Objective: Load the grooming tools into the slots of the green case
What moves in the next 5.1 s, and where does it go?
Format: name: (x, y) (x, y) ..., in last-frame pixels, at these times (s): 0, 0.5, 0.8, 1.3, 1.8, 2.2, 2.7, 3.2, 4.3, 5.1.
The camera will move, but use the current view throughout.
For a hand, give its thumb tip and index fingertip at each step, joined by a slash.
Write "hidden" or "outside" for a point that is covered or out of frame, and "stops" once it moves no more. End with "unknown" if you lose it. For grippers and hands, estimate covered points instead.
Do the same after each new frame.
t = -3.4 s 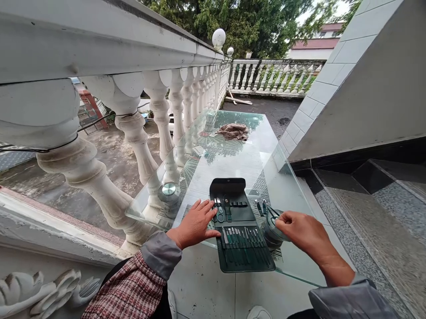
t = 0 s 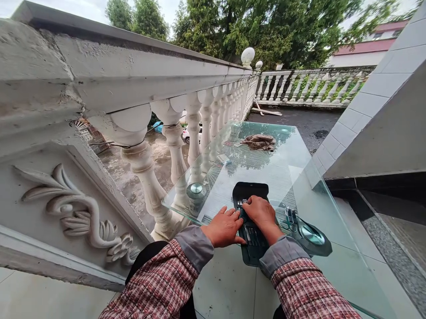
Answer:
dark green nail clipper: (267, 204) (276, 204) (285, 211) (290, 219) stops
left hand: (246, 246)/(243, 222) (246, 247)/(244, 222) (245, 245)/(245, 221) (245, 244)/(243, 223) (241, 237)/(237, 228) (239, 234)/(237, 227) (236, 230)/(235, 229) (239, 231)/(239, 229) (243, 230)/(240, 229) (243, 238)/(247, 237)
right hand: (247, 203)/(248, 205) (276, 197)/(278, 196) (285, 212)/(284, 208) (250, 215)/(246, 214) (245, 212)/(246, 215) (244, 214)/(247, 215) (244, 212)/(246, 214) (244, 212)/(244, 215) (243, 210)/(244, 213) (249, 210)/(246, 211)

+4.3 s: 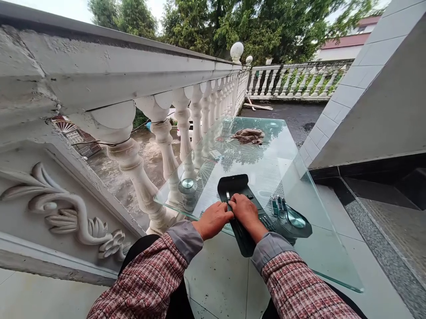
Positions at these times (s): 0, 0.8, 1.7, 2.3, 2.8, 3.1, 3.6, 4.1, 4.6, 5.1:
small silver-tipped nail clipper: (228, 199) (228, 199) (228, 199) (227, 198) (227, 196) (227, 194) (227, 192) (234, 180) (268, 194) (268, 204)
left hand: (231, 220)/(229, 220) (231, 227)/(234, 226) (227, 221)/(230, 221) (222, 199)/(224, 201) (225, 192)/(229, 191) (226, 190)/(227, 190) (226, 185)/(225, 187) (229, 174)/(229, 178) (235, 196)/(236, 193) (226, 225)/(236, 225)
right hand: (231, 202)/(232, 205) (236, 201)/(233, 203) (267, 205)/(266, 200) (238, 204)/(230, 197) (235, 200)/(231, 189) (235, 199)/(233, 198) (235, 203)/(231, 202) (244, 189)/(239, 186) (269, 197)/(267, 195) (272, 210)/(265, 205)

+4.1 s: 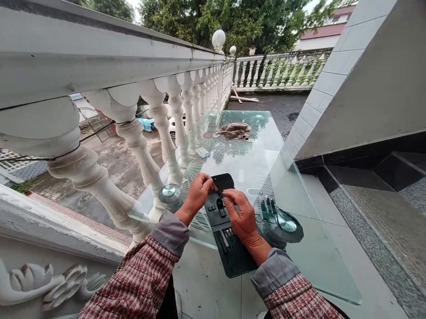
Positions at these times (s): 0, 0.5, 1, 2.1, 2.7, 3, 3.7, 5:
green manicure case: (228, 225) (228, 225) (231, 226) (223, 220) stops
small silver-tipped nail clipper: (216, 188) (255, 200) (256, 211) hidden hidden hidden hidden hidden
left hand: (211, 181)/(211, 185) (217, 209)/(219, 204) (210, 243)/(221, 241) (202, 238)/(210, 236) (204, 263)/(216, 251) (211, 266)/(222, 252) (227, 268)/(234, 254) (225, 267)/(231, 255)
right hand: (227, 200)/(222, 196) (257, 203)/(254, 200) (261, 217)/(253, 211) (259, 219)/(251, 212) (256, 225)/(250, 217) (270, 220)/(267, 210) (276, 212)/(280, 207) (247, 220)/(242, 212)

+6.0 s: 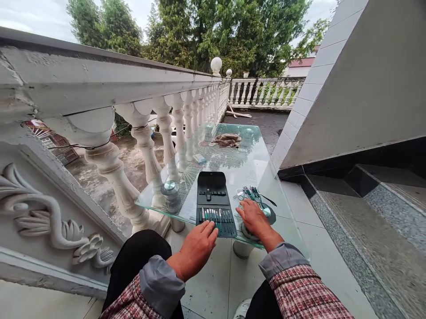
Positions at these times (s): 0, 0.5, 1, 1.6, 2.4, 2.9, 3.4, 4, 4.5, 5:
left hand: (214, 241)/(218, 231) (212, 241)/(217, 232) (213, 242)/(218, 232) (213, 242)/(218, 232) (213, 242)/(218, 232) (214, 241)/(218, 233) (213, 242)/(217, 238) (205, 241)/(206, 232) (211, 241)/(208, 230) (217, 241)/(216, 240)
right hand: (238, 208)/(238, 205) (239, 205)/(241, 200) (239, 201)/(241, 198) (241, 197)/(244, 195) (237, 205)/(238, 200) (245, 201)/(245, 197) (256, 206)/(256, 204) (233, 232)/(232, 233) (232, 235)/(229, 234) (226, 242)/(221, 240)

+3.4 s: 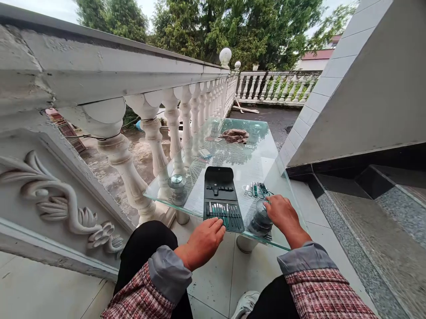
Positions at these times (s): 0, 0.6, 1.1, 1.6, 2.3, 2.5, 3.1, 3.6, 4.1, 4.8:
left hand: (221, 235)/(225, 231) (213, 234)/(214, 225) (218, 234)/(216, 223) (224, 234)/(223, 232) (226, 235)/(224, 240) (227, 235)/(225, 239) (224, 235)/(225, 235) stops
right hand: (264, 202)/(264, 200) (241, 226)/(239, 228) (240, 229)/(237, 228) (234, 235)/(229, 233) (236, 211)/(231, 207) (234, 209)/(230, 207) (225, 201)/(228, 206) (224, 199)/(225, 203) stops

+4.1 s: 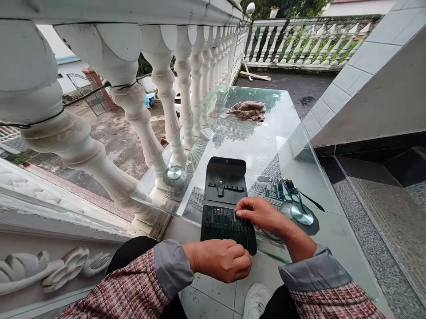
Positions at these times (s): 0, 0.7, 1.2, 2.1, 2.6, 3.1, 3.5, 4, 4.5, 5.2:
thin green-handled manicure tools: (241, 224) (241, 221) (244, 219) (245, 221) (245, 218) (249, 210) (278, 225) (282, 225) hidden hidden
left hand: (245, 268)/(244, 263) (244, 269)/(245, 265) (245, 270)/(251, 259) (245, 274)/(249, 262) (241, 260)/(248, 251) (239, 257)/(247, 250) (239, 255)/(247, 249) (240, 258)/(248, 250) (241, 258)/(247, 250) (241, 259)/(244, 250)
right hand: (238, 214)/(238, 217) (239, 215)/(240, 213) (240, 207)/(239, 208) (239, 212)/(244, 212) (242, 206)/(247, 208) (248, 197)/(255, 199) (277, 214)/(282, 217) (280, 213)/(280, 211) (245, 206)/(250, 216) (247, 197)/(252, 206)

